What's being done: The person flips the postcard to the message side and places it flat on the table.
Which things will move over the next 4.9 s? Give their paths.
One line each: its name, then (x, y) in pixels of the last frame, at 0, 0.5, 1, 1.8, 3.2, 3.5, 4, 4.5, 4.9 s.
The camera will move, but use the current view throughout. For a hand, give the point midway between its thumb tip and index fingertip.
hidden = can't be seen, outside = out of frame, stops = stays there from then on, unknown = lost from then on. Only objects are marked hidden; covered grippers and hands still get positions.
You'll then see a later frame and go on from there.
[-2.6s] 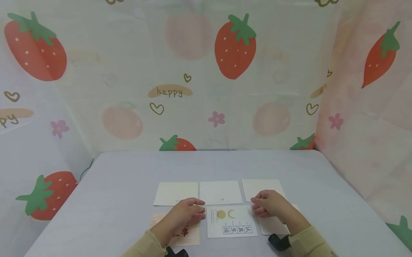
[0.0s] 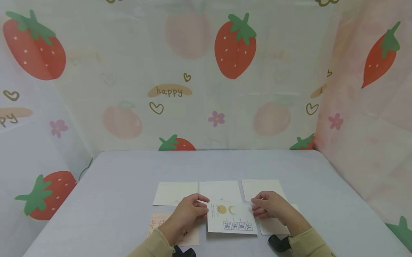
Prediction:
white postcard with sun and moon design: (231, 218) (228, 211) (229, 209) (230, 208) (228, 202) stops
left hand: (207, 200) (204, 194) (202, 190) (204, 195) stops

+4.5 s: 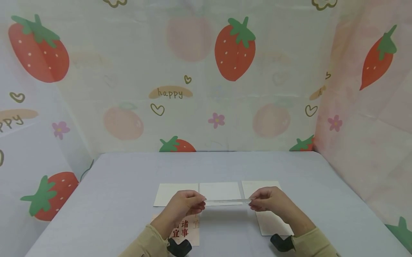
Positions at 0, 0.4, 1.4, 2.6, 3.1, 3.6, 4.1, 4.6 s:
white postcard with sun and moon design: (228, 201) (228, 202) (228, 203) (229, 207) (231, 215) (231, 223) stops
left hand: (203, 193) (203, 194) (203, 194) (203, 193) (203, 199) (204, 204) stops

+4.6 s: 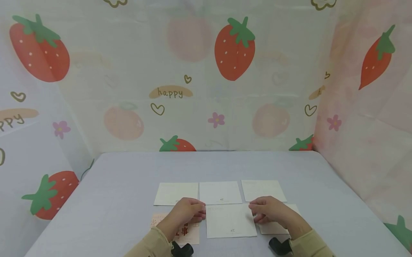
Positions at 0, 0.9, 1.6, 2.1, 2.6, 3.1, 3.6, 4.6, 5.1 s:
left hand: (203, 202) (199, 197) (190, 194) (179, 194) (169, 195) (158, 199) (149, 201) stops
right hand: (243, 201) (246, 198) (235, 190) (220, 190) (207, 195) (199, 202) (197, 206) stops

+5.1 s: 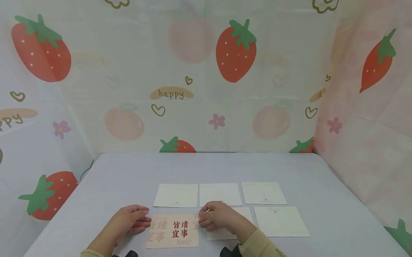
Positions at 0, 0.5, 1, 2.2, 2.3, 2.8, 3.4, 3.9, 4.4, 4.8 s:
pink postcard with red characters: (174, 231) (173, 230) (173, 229) (173, 221) (173, 220) (178, 219) (181, 211) stops
left hand: (149, 206) (153, 209) (155, 209) (152, 205) (152, 204) (156, 205) (159, 208) (159, 208) (157, 206) (157, 203)
right hand: (197, 209) (197, 209) (197, 209) (196, 211) (196, 211) (198, 208) (201, 202) stops

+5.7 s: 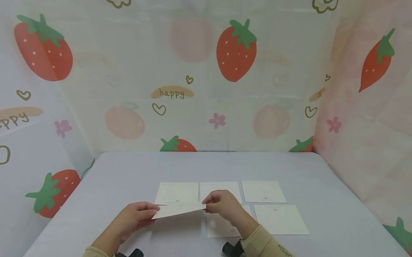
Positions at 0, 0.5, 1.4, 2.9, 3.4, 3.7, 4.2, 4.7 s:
pink postcard with red characters: (181, 210) (181, 212) (181, 211) (179, 218) (179, 220) stops
left hand: (160, 204) (160, 205) (160, 205) (156, 211) stops
right hand: (202, 200) (202, 201) (202, 197) (201, 206) (201, 210) stops

